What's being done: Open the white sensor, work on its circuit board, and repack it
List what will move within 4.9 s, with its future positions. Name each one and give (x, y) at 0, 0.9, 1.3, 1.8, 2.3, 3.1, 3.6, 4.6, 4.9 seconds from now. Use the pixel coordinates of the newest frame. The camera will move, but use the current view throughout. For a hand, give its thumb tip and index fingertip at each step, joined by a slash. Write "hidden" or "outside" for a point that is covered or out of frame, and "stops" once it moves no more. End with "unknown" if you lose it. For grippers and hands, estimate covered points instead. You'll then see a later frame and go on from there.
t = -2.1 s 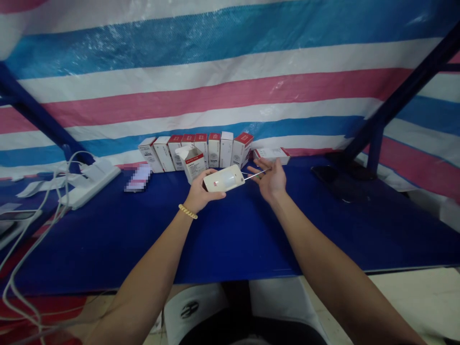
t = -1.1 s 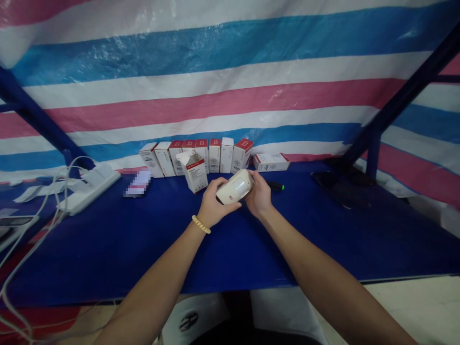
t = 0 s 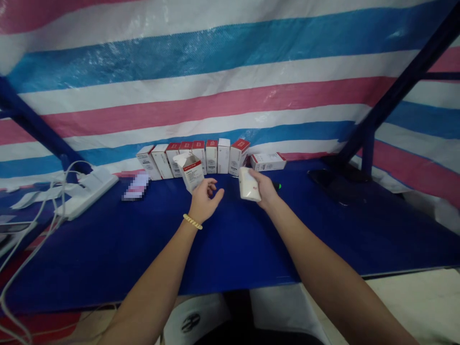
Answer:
white sensor body with circuit board: (249, 185) (222, 203) (225, 203) (221, 199) (221, 200) (217, 198) stops
green and black screwdriver: (277, 186) (259, 182) (263, 177) (262, 178) (260, 180) (256, 180) (256, 182) (254, 181) (252, 180)
left hand: (221, 190)/(216, 182) (224, 213)/(217, 194) (232, 212)/(227, 187) (228, 209)/(223, 191) (229, 211)/(224, 192) (226, 206)/(219, 189) stops
right hand: (248, 169)/(245, 172) (265, 183)/(274, 177) (272, 164)/(274, 168) (275, 164)/(276, 167) (273, 164)/(275, 167) (272, 159)/(267, 167) (267, 170)/(267, 172) (265, 164)/(265, 168) (266, 166)/(264, 167)

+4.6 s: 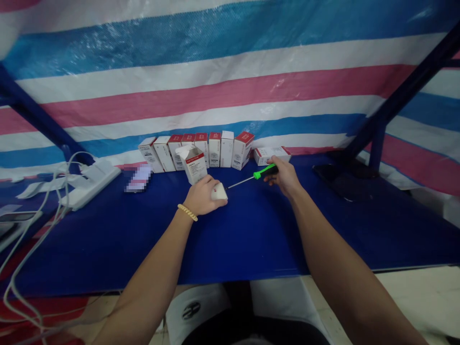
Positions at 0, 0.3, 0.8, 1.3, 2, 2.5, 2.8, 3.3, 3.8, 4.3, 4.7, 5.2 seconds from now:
right hand: (269, 157)/(268, 162) (270, 160)/(268, 161) (268, 161)/(270, 166) (268, 159)/(263, 170) (269, 163)/(266, 167) (266, 166)/(265, 169) (266, 165)/(263, 169) (261, 166)/(264, 168) (263, 162)/(265, 164) (271, 170)/(274, 165) (261, 181)/(264, 171) (232, 192)/(230, 194)

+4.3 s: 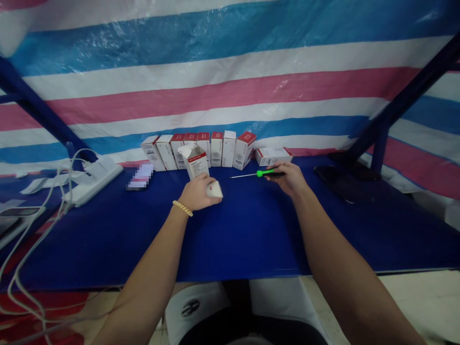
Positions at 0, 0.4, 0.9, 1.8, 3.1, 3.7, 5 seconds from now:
white sensor body with circuit board: (213, 191) (217, 193) (223, 196) (226, 199) (230, 203) (235, 206) (235, 206)
white sensor cover: hidden hidden hidden hidden (230, 199) (231, 194) (225, 179)
left hand: (221, 199)/(216, 183) (224, 202)/(219, 184) (229, 206)/(227, 187) (233, 209)/(231, 188) (230, 214)/(232, 182) (233, 212)/(230, 173) (221, 188)/(218, 178)
right hand: (273, 170)/(275, 165) (262, 181)/(265, 172) (233, 191)/(232, 193) (251, 183)/(252, 185) (232, 210)/(227, 198) (231, 203)/(226, 189) (235, 182)/(235, 177)

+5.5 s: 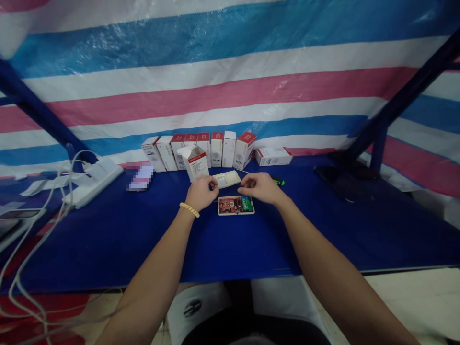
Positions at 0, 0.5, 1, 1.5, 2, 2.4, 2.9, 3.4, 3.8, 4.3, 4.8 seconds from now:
white sensor body with circuit board: (236, 205) (235, 204) (234, 202) (236, 202) (236, 201) (237, 201) (235, 198) (235, 199) (232, 197) stops
green and black screwdriver: (276, 181) (276, 181) (276, 181) (262, 177) (269, 168) (273, 163) (263, 170) stops
left hand: (216, 188)/(218, 186) (221, 199)/(225, 200) (225, 203)/(228, 205) (229, 207)/(223, 202) (228, 216)/(220, 197) (227, 213)/(224, 197) (228, 205)/(227, 187) (229, 205)/(227, 188) (228, 202)/(226, 185) stops
right hand: (237, 190)/(241, 187) (236, 214)/(232, 199) (237, 213)/(232, 198) (273, 180)/(278, 175) (279, 160)/(281, 164) (300, 142)/(293, 144) (284, 146)/(277, 149) (283, 147)/(276, 149) (284, 151)/(286, 146) (286, 146)/(282, 145) (282, 151)/(278, 148)

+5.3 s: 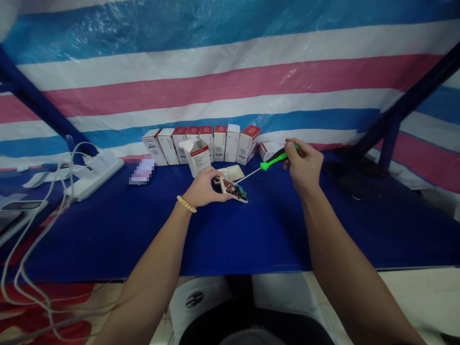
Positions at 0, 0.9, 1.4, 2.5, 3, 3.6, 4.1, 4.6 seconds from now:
right hand: (287, 140)/(284, 140) (289, 144)/(291, 136) (284, 145)/(295, 139) (291, 142)/(297, 143) (291, 141)/(291, 137) (282, 146)/(290, 134) (277, 147)/(291, 137) (273, 149)/(286, 133)

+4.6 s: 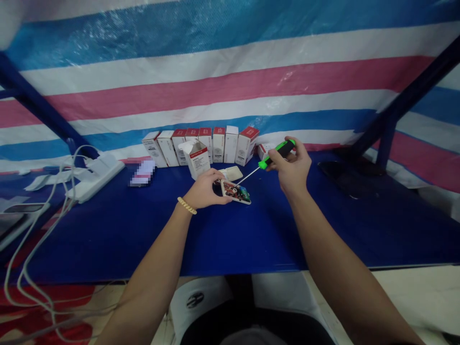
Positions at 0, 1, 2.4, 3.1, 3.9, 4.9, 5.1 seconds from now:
green and black screwdriver: (263, 165) (275, 181) (252, 198) (252, 198) (252, 198) (272, 187) (288, 186)
left hand: (232, 198)/(229, 182) (226, 215)/(223, 192) (226, 200)/(224, 203) (225, 202)/(225, 202) (227, 201)/(225, 203) (227, 194)/(226, 196) (226, 195)/(225, 196)
right hand: (271, 150)/(283, 134) (264, 157)/(266, 156) (237, 178)/(241, 177) (238, 178)/(241, 176) (237, 178)/(241, 176) (259, 161)/(262, 162) (278, 165)/(285, 158)

